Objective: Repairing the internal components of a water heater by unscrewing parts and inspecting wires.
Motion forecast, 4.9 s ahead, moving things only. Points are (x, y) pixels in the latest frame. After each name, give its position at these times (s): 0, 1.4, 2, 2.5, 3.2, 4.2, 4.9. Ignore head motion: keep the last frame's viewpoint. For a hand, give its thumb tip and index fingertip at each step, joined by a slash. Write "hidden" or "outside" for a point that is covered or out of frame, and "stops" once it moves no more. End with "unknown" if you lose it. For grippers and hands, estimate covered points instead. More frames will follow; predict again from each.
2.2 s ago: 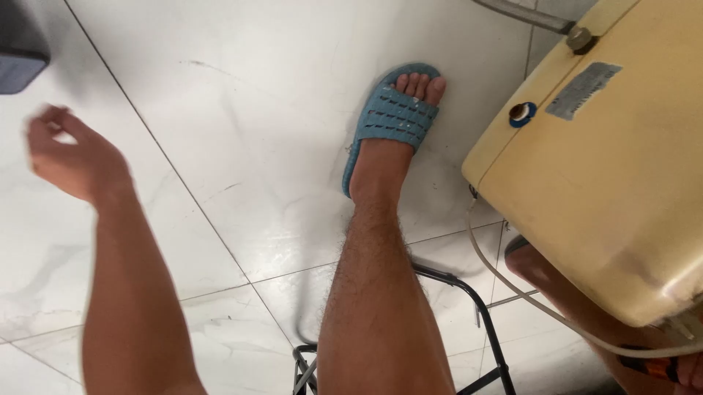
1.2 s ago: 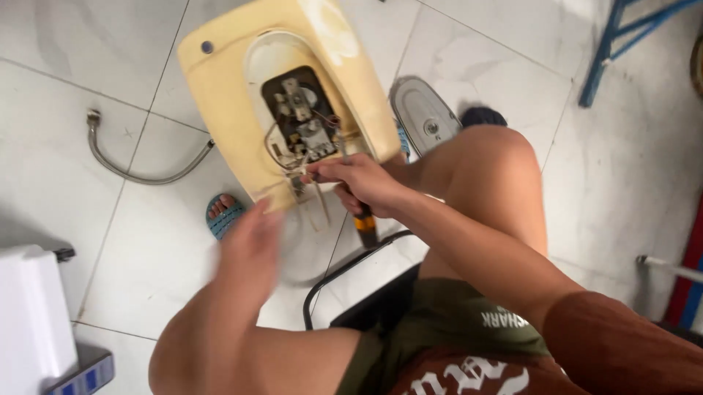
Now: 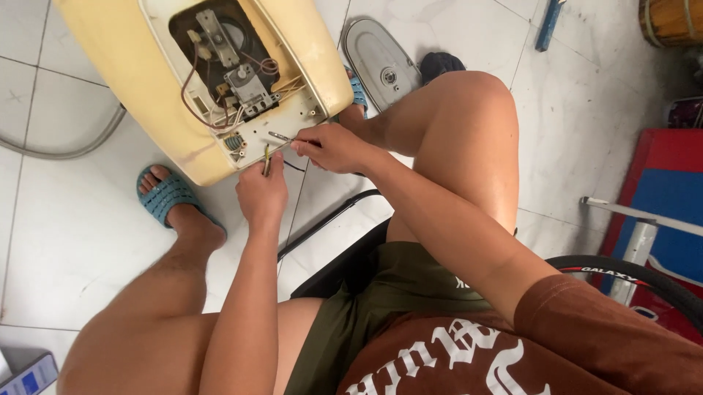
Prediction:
orange and black screwdriver: (308, 144) (304, 152) (308, 151) (305, 150) (299, 153) stops
white power cord with colored wire ends: (267, 167) (273, 166) (275, 165) (282, 186) (283, 180) stops
right hand: (298, 144)/(302, 157) (282, 142)/(308, 171) (292, 140)/(312, 170) (286, 142)/(309, 168) (279, 147)/(312, 164) (278, 148)/(314, 167) (277, 149)/(306, 173)

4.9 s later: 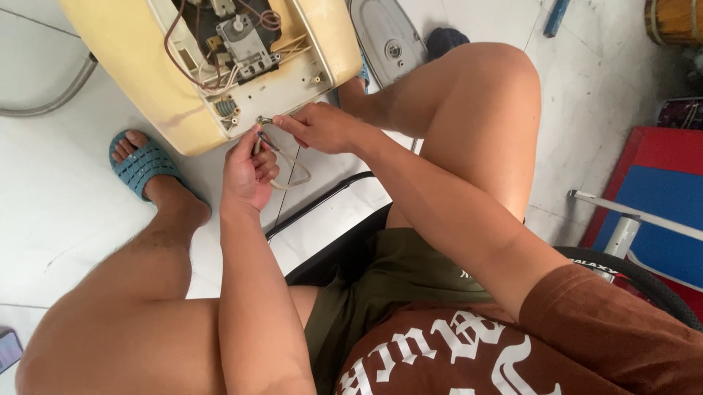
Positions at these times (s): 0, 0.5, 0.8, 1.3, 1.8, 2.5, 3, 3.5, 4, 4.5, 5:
white power cord with colored wire ends: (275, 151) (276, 152) (276, 153) (277, 152) (278, 152) (274, 160) (266, 142) (265, 144) (224, 153) stops
left hand: (258, 125)/(267, 148) (258, 125)/(268, 150) (258, 125)/(268, 148) (258, 125)/(269, 147) (258, 125)/(268, 147) (263, 125)/(278, 137) (264, 128)/(279, 136) (259, 128)/(269, 149) (261, 128)/(262, 135) stops
right hand: (273, 118)/(304, 147) (274, 120)/(305, 149) (272, 111)/(299, 143) (276, 115)/(304, 147) (276, 112)/(305, 146) (275, 116)/(308, 149) (277, 115)/(317, 142) (276, 113)/(307, 133) (284, 110)/(315, 136) (278, 114)/(313, 142) (278, 116)/(313, 142)

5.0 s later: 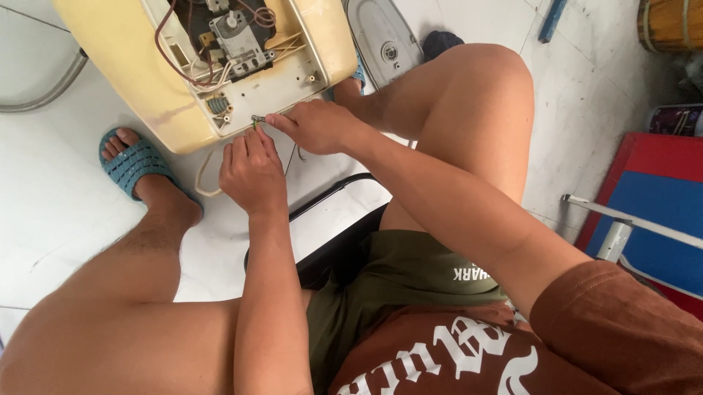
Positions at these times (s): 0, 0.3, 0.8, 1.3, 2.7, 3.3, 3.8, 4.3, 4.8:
orange and black screwdriver: (290, 124) (290, 124) (319, 85) (336, 130) (333, 142) stops
white power cord with colored wire ends: (214, 154) (211, 154) (265, 178) (263, 200) (269, 208) (270, 209) stops
left hand: (254, 130)/(254, 136) (254, 131)/(252, 139) (266, 167)/(279, 187) (251, 177)/(279, 204) (261, 183)/(279, 223) (263, 187)/(282, 218) (266, 194)/(284, 227) (267, 191)/(283, 228) (266, 188)/(281, 225)
right hand: (271, 116)/(306, 143) (271, 117)/(304, 147) (290, 116)/(279, 113) (293, 183)/(272, 159) (276, 182)/(267, 168) (277, 182)/(265, 166) (281, 189)/(270, 170) stops

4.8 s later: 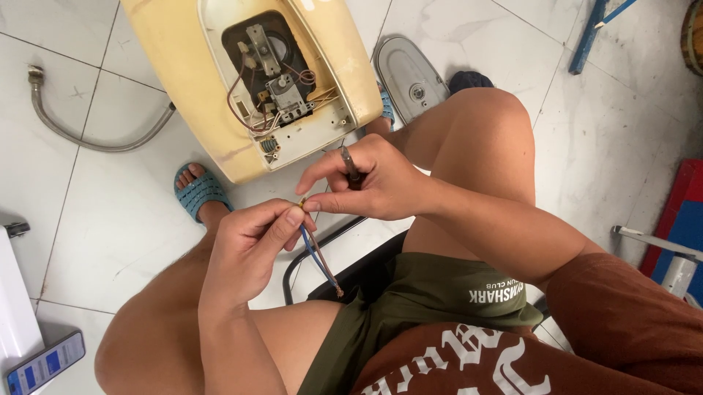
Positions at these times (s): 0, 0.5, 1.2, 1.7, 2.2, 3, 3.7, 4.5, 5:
orange and black screwdriver: (353, 172) (352, 173) (343, 159) (349, 156) (337, 137) (345, 152) (361, 146) (350, 131) (330, 152)
white power cord with colored wire ends: (302, 226) (302, 227) (276, 199) (290, 179) (300, 176) (295, 163) (324, 183) (331, 172) (312, 190)
left hand: (299, 206)/(310, 235) (298, 209)/(310, 237) (272, 209)/(297, 192) (285, 194)/(304, 181) (298, 186)/(308, 194) (286, 167)/(308, 160) (318, 166)/(335, 166) outside (83, 330)/(81, 330)
right hand: (310, 207)/(302, 189) (310, 206)/(305, 194) (311, 194)/(304, 182) (307, 183)/(315, 166) (298, 153)/(316, 153) (301, 144)/(303, 151) (321, 155)/(306, 150) (337, 89)/(330, 87) (187, 196)/(193, 168)

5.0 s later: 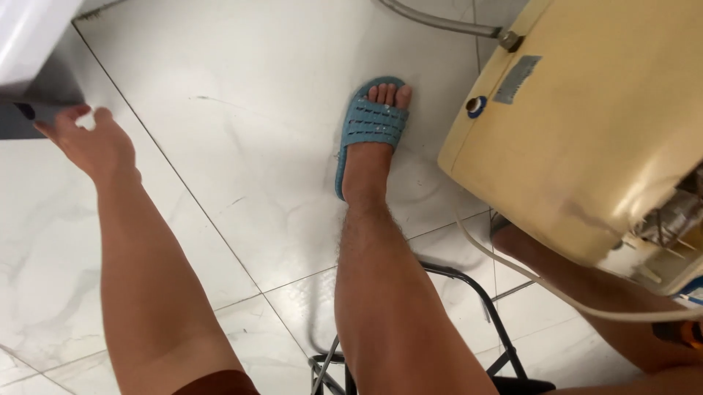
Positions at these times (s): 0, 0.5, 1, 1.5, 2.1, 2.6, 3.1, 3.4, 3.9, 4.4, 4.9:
orange and black screwdriver: (683, 332) (689, 316) (678, 298) (653, 290) (646, 263) (597, 252) (599, 253) (603, 254) (612, 249) (617, 248) (630, 298)
white power cord with colored wire ends: (560, 296) (562, 286) (549, 277) (528, 281) (522, 227) (455, 177) (463, 168) (459, 170) (561, 210) (543, 215) (526, 217)
left hand: (99, 114)/(94, 108) (163, 125)/(166, 118) (258, 132)/(267, 129) (297, 137)/(304, 129) (590, 211)/(563, 236) (605, 199)/(611, 198) (595, 197)/(585, 213) (580, 196)/(593, 219) (580, 190)/(577, 223) (580, 208)/(590, 238) (582, 212)/(597, 233)
right hand: (400, 133)/(404, 94) (367, 144)/(377, 88) (359, 131)/(376, 84) (347, 147)/(367, 85) (687, 250)/(697, 277) (645, 195)/(638, 258) (648, 201)/(638, 253) (649, 197)/(649, 247) (675, 207)/(660, 162) (671, 207)/(661, 168) (674, 241)/(651, 218)

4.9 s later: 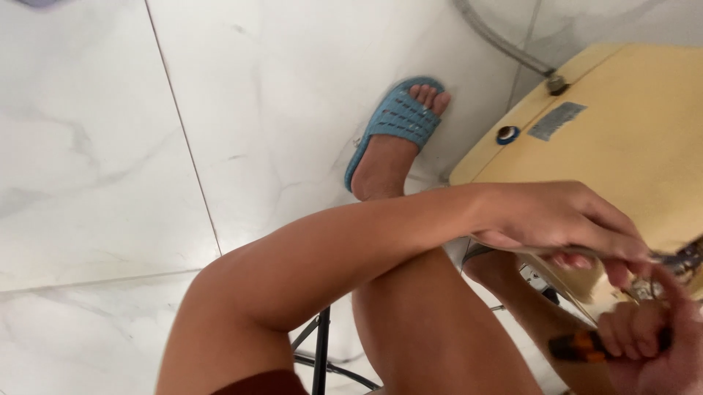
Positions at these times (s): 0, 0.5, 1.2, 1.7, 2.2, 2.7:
orange and black screwdriver: (621, 343) (571, 389) outside outside outside outside
white power cord with colored wire ends: (571, 251) (642, 278) (697, 262) outside outside (699, 377)
left hand: (640, 257)/(642, 279) (698, 280)/(676, 279) outside outside outside outside
right hand: (671, 297)/(653, 272) (599, 351)/(569, 327) outside outside outside outside

